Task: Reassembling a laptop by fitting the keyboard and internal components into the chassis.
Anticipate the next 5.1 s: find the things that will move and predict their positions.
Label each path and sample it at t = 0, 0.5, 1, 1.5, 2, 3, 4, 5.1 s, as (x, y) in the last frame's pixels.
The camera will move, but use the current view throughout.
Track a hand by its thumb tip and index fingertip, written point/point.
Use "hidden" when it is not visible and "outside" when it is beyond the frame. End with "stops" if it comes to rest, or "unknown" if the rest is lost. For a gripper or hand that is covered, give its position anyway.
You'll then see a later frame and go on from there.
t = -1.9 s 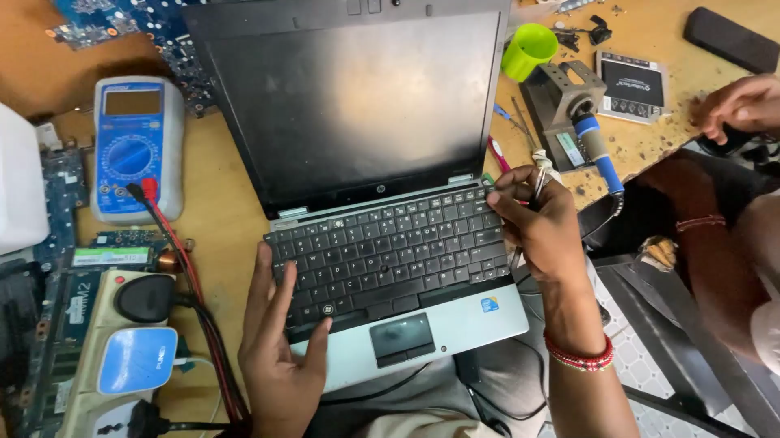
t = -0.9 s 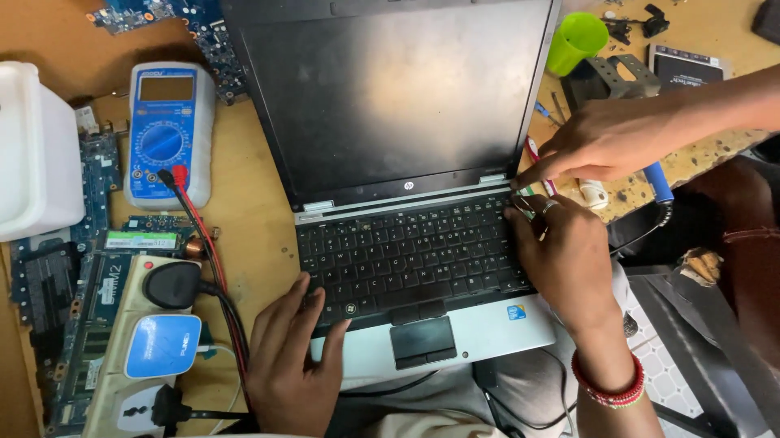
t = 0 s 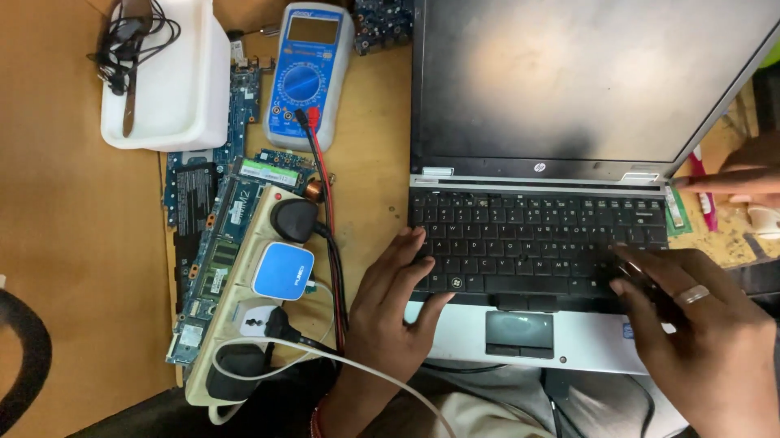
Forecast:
metal tweezers: (636, 273) (693, 305) (702, 323) (713, 333) (709, 326) stops
left hand: (451, 291)/(433, 264) (450, 289)/(433, 248) (452, 286)/(437, 249) (457, 281)/(437, 245) (458, 280)/(438, 244) (458, 277)/(438, 242) (455, 273)/(432, 237) (458, 270)/(438, 235)
right hand: (625, 281)/(622, 249) (676, 304)/(685, 273) (663, 313)/(682, 290) (670, 303)/(680, 295) (671, 301)/(679, 296) (671, 295)/(681, 293) (670, 295)/(682, 293) (666, 293)/(673, 288)

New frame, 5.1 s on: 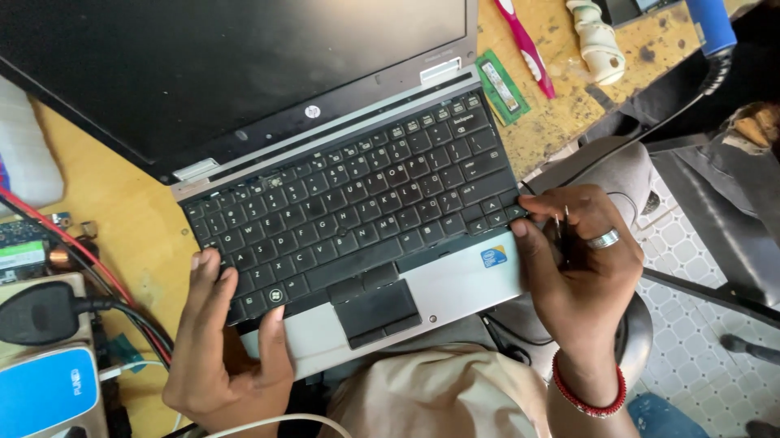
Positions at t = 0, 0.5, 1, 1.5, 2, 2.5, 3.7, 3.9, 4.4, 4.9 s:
black laptop keyboard: (353, 204) (353, 204) (353, 204) (353, 204) (353, 204) (373, 229) (352, 242) (367, 230) (377, 220) (368, 215)
metal tweezers: (565, 235) (563, 232) (574, 231) (532, 202) hidden hidden hidden (528, 115) (537, 157) (531, 183)
left hand: (272, 303)/(229, 272) (270, 304)/(224, 273) (268, 320)/(226, 283) (255, 341)/(239, 291) (286, 335)/(258, 294) (280, 343)/(255, 296) (302, 336)/(262, 297) (305, 326)/(275, 291) (360, 308)/(283, 232) (388, 304)/(327, 220)
right hand: (520, 216)/(525, 209) (519, 216)/(525, 206) (534, 215)/(537, 205) (519, 207)/(515, 142) (275, 211)/(281, 210) (255, 207)/(268, 217) (471, 133)/(440, 120) (537, 114)/(518, 104) (545, 160)/(541, 145) (538, 198)/(528, 175)

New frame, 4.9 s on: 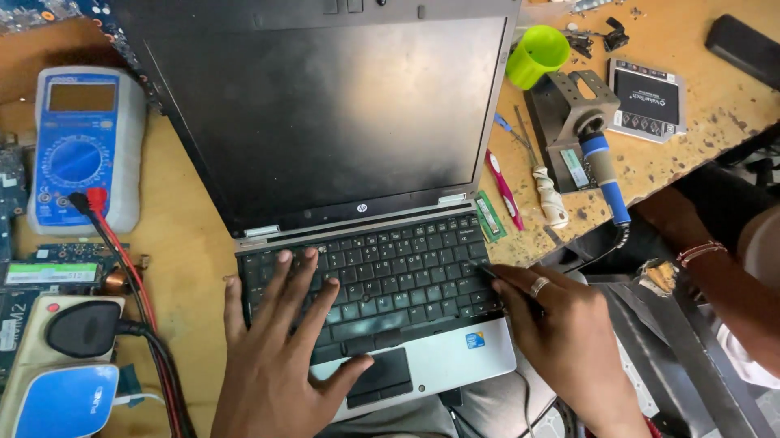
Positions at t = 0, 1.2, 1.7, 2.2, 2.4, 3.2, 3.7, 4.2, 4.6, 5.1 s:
metal tweezers: (494, 275) (476, 225) (473, 232) (439, 232) (490, 252) (512, 301) (510, 312) (505, 303) (504, 312) (501, 266)
left hand: (374, 358)/(339, 278) (372, 349)/(341, 284) (374, 346)/(339, 283) (375, 350)/(337, 283) (372, 350)/(338, 279) (341, 351)/(273, 289) (320, 341)/(258, 289) (309, 340)/(256, 290) (289, 331)/(261, 289) (310, 339)/(269, 287)
right hand: (498, 286)/(492, 269) (495, 240)/(476, 221) (494, 243)/(480, 225) (457, 241)/(444, 224) (495, 258)/(490, 243) (479, 310)/(492, 275) (477, 308)/(491, 286) (482, 302)/(483, 289) (481, 304)/(486, 312) (480, 253)/(481, 241)

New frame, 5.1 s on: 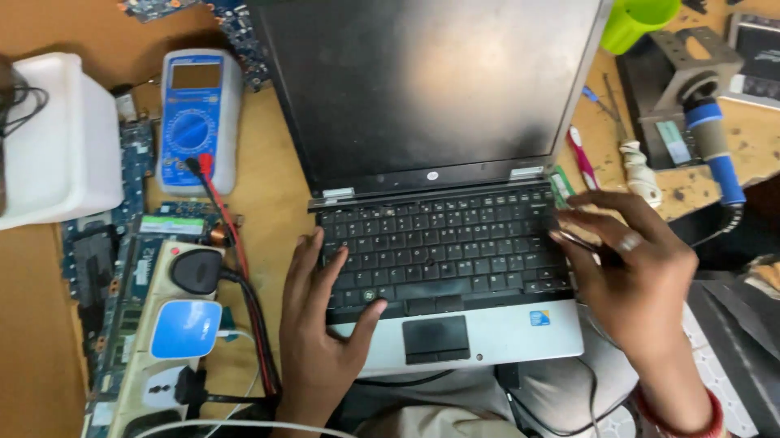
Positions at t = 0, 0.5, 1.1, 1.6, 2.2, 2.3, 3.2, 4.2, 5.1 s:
metal tweezers: (583, 242) (545, 191) (553, 214) (566, 186) (582, 194) (596, 222) (603, 285) (581, 282) (586, 282)
left hand: (380, 301)/(345, 248) (385, 299)/(348, 247) (373, 300)/(321, 243) (374, 300)/(321, 242) (396, 308)/(337, 232) (390, 303)/(337, 230) (378, 301)/(336, 230) (361, 285)/(344, 236) (435, 371)/(454, 283)
right hand: (559, 228)/(561, 215) (563, 179)/(542, 173) (564, 189)/(552, 177) (544, 181)/(538, 176) (560, 188)/(562, 182) (572, 220)/(571, 215) (561, 289)/(566, 247) (550, 284)/(560, 249) (553, 281)/(584, 318)

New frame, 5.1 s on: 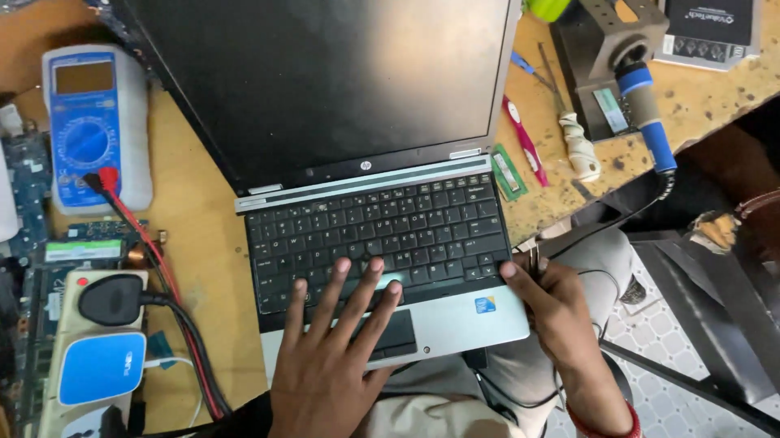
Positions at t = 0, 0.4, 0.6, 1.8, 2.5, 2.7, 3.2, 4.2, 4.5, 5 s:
metal tweezers: (535, 264) (528, 261) (533, 260) (522, 246) (551, 251) (538, 262) (527, 260) (534, 198) (514, 167) (510, 164)
left hand: (394, 369)/(400, 282) (398, 371)/(398, 284) (395, 346)/(370, 286) (378, 318)/(411, 274) (381, 317)/(414, 273) (400, 316)/(416, 272) (472, 346)/(472, 295) (466, 276)/(452, 232) (469, 275)/(457, 228) (470, 275)/(460, 225)
right hand: (503, 266)/(534, 300) (491, 267)/(535, 298) (497, 266)/(537, 297) (472, 266)/(497, 232) (513, 259)/(508, 235) (500, 271)/(523, 302) (492, 265)/(532, 296) (548, 207)/(530, 181) (530, 166)/(518, 161) (530, 160)/(515, 157)

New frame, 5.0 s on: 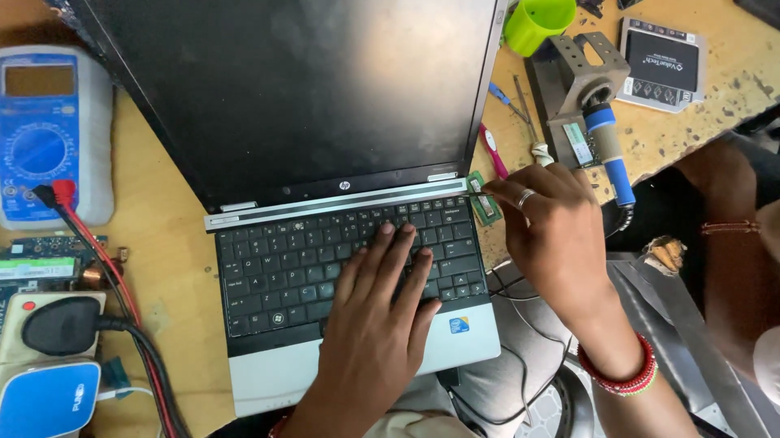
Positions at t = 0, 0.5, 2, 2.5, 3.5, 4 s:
metal tweezers: (480, 195) (487, 203) (499, 295) (493, 304) (539, 288) (534, 278)
left hand: (440, 303)/(431, 253) (443, 303)/(430, 244) (441, 289)/(425, 231) (458, 307)/(427, 235) (457, 307)/(455, 318) (455, 307)/(450, 321)
right hand: (499, 192)/(485, 189) (499, 202)/(488, 196) (512, 319)/(499, 297) (506, 322)/(497, 301) (494, 292)/(484, 271) (493, 276)/(479, 268)

